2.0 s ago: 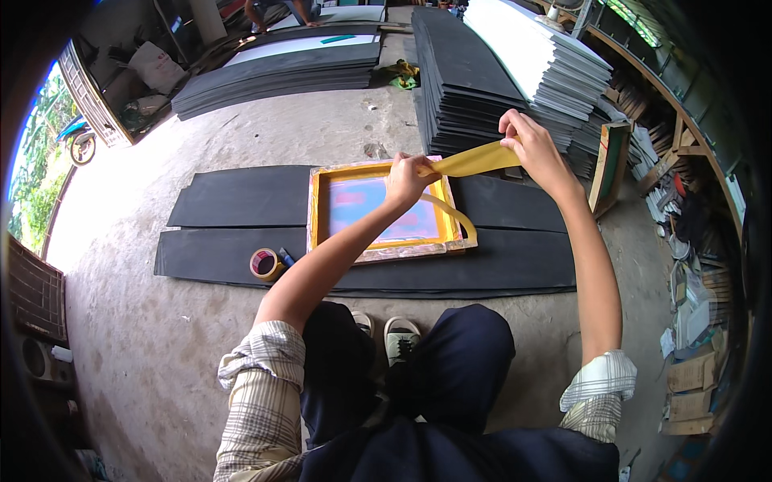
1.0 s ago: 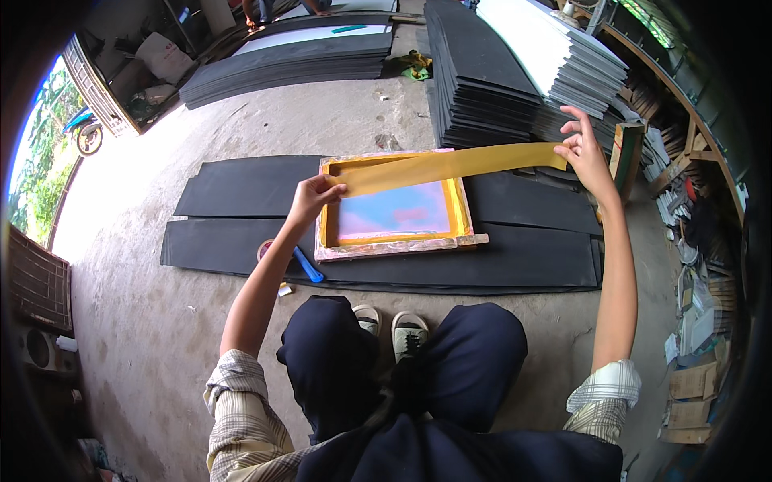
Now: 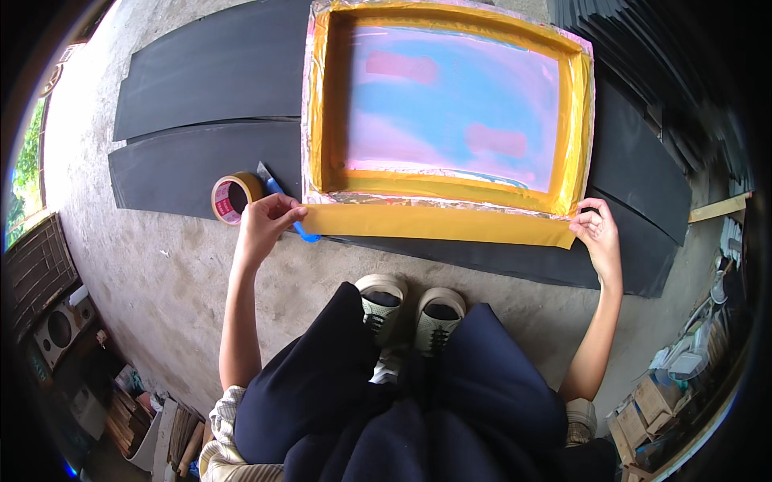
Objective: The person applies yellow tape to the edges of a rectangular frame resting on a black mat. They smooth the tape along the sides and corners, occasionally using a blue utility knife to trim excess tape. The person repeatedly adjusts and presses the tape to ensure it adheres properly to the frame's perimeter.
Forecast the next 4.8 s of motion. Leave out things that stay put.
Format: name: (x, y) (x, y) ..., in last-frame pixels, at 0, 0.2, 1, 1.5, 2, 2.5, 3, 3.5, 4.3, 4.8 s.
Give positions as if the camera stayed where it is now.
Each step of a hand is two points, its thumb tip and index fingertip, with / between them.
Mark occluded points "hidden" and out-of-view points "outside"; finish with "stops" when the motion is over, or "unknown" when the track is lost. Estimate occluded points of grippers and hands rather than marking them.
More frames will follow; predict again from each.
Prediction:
yellow tape strip: (437, 223) (442, 221) (440, 200) (440, 197) (442, 193) (441, 192) (435, 192) (427, 191) (437, 194) (441, 197)
left hand: (305, 208)/(298, 212) (308, 205)/(300, 210) (321, 188)/(309, 186) (323, 192)/(315, 184) (324, 192)/(318, 183) (322, 187)/(321, 171) (326, 191)/(324, 166) (348, 222)/(363, 183) (382, 224)/(398, 192) (389, 223)/(406, 195)
right hand: (572, 223)/(580, 205) (570, 220)/(579, 205) (565, 206)/(571, 193) (565, 207)/(567, 193) (564, 205)/(561, 192) (563, 205)/(556, 186) (566, 197)/(566, 183) (430, 218)/(424, 174) (419, 224)/(400, 181) (471, 227)/(472, 180)

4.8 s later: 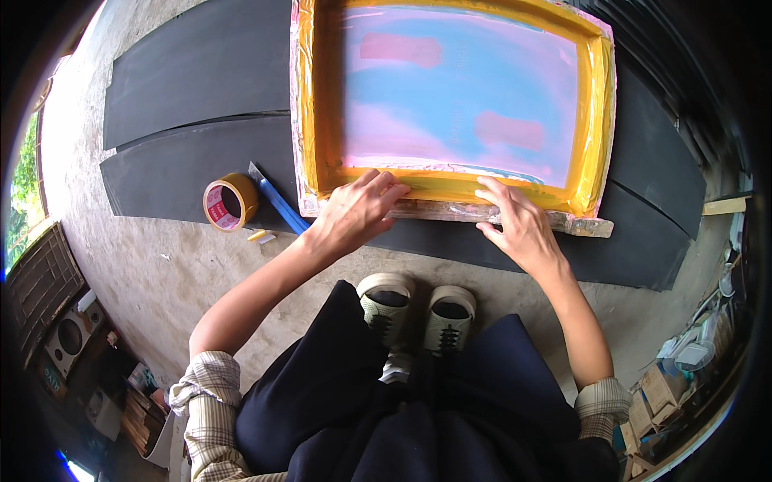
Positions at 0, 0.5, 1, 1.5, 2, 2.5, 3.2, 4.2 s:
yellow tape strip: (449, 193) (459, 195) (468, 198) (461, 193) (464, 194) (460, 192) (462, 195) (456, 191)
left hand: (393, 222)/(411, 191) (432, 222)/(448, 194) (468, 224)/(491, 199) (540, 226)/(560, 210) (546, 228)/(575, 198) (547, 240)/(583, 187) (551, 223)/(582, 190) (547, 221)/(558, 210)
right hand: (482, 224)/(483, 175) (489, 225)/(495, 189) (573, 222)/(595, 183) (582, 218)/(588, 195) (589, 211)/(600, 194) (582, 213)/(600, 192) (573, 219)/(585, 202) (559, 231)/(581, 218)

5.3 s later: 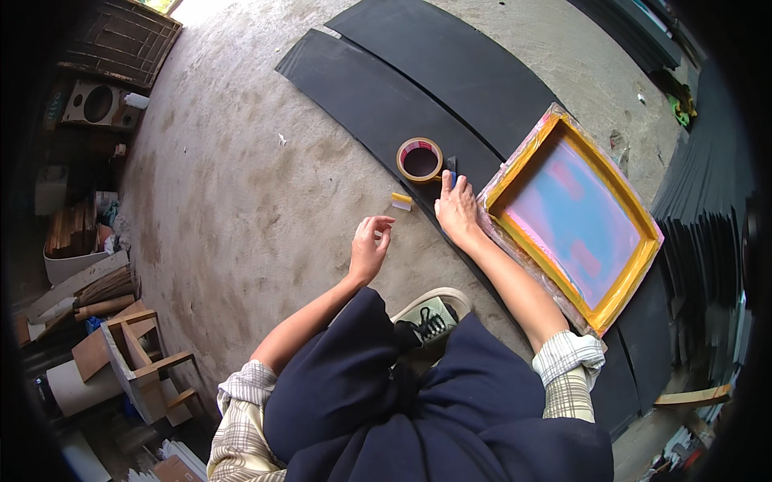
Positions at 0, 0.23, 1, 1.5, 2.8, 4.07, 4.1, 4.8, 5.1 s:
blue utility knife: (452, 178) (448, 182) (587, 349) (566, 344) (596, 361) stops
left hand: (389, 228)/(391, 218) (401, 211)/(403, 202) (574, 301)/(580, 294) (577, 321)/(581, 318) (573, 305)/(586, 292) (556, 320)/(579, 315) (556, 321)/(579, 315) (535, 298)/(580, 277) (531, 294)/(566, 288)
right hand: (440, 201)/(451, 169) (441, 198)/(448, 166) (572, 355)/(584, 346) (548, 356)/(564, 353) (584, 364)/(589, 365) (568, 333)/(585, 321) (568, 333)/(585, 321) (552, 318)/(574, 289) (557, 316)/(568, 297)

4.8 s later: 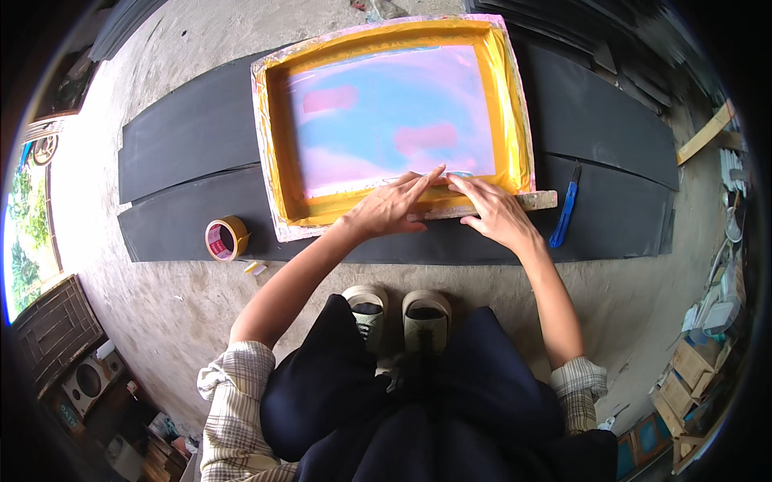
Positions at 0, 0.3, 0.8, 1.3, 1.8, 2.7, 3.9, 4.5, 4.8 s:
yellow tape strip: (408, 207) (405, 210) (406, 207) (392, 209) stops
left hand: (423, 229)/(442, 166) (419, 226)/(442, 189) (412, 236)/(436, 208) (403, 255)/(417, 222) (316, 241)/(317, 214) (295, 240)/(302, 226) (316, 259)/(323, 235) (295, 256)/(293, 239) (303, 233)/(289, 228)
right hand: (464, 224)/(454, 179) (469, 216)/(456, 192) (471, 231)/(453, 213) (455, 228)/(448, 199) (400, 247)/(406, 195) (399, 246)/(374, 209) (379, 238)/(354, 228) (347, 255)/(326, 246) (354, 223)/(344, 212)

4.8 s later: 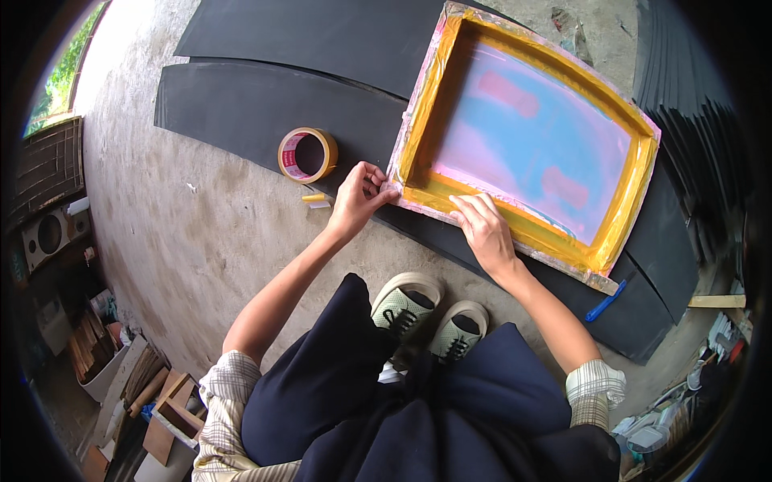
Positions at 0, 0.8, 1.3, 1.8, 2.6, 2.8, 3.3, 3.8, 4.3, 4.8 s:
left hand: (395, 193)/(381, 179) (406, 187)/(406, 174) (396, 186)/(399, 170) (395, 183)/(391, 167) (382, 192)/(399, 167) (390, 207)/(410, 181) (418, 208)/(432, 186) (438, 210)/(437, 198) (520, 243)/(518, 231) (554, 265)/(572, 255)
right hand: (458, 215)/(455, 198) (411, 197)/(414, 191) (453, 210)/(453, 202) (402, 194)/(408, 194) (410, 197)/(413, 193) (413, 199)/(413, 193) (458, 211)/(455, 206) (530, 244)/(530, 236) (604, 268)/(610, 260) (597, 269)/(605, 261)

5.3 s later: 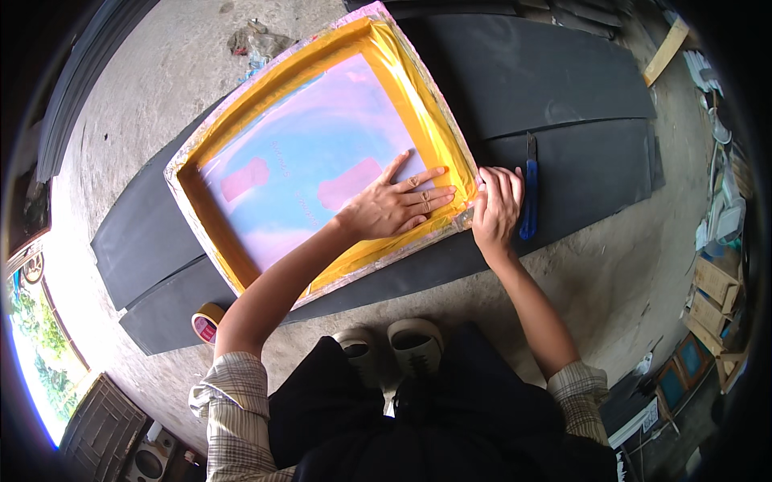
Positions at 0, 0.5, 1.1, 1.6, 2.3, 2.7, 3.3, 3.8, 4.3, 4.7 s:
yellow tape strip: (368, 253) (368, 253) (368, 253) (368, 253) (368, 253) (368, 253) (368, 253) (368, 253) (355, 309) (355, 309)
rectangular screen-printing frame: (317, 160) (317, 160) (317, 160) (317, 160) (317, 160) (317, 160) (317, 160) (305, 167) (314, 216) (312, 215)
left hand: (427, 221)/(452, 195) (448, 232)/(459, 206) (436, 229)/(463, 206) (380, 274)/(400, 249) (315, 315)/(295, 289) (303, 312)/(288, 288) (356, 249)/(344, 236) (372, 53)/(332, 18) (429, 155)/(390, 76) (425, 123)/(387, 81)
right hand: (482, 187)/(482, 169) (484, 186)/(482, 170) (484, 184)/(483, 170) (485, 180)/(483, 165) (331, 305)/(304, 273) (354, 279)/(324, 260) (461, 145)/(485, 114) (429, 111)/(442, 100) (436, 194)/(452, 166) (432, 180)/(452, 152)

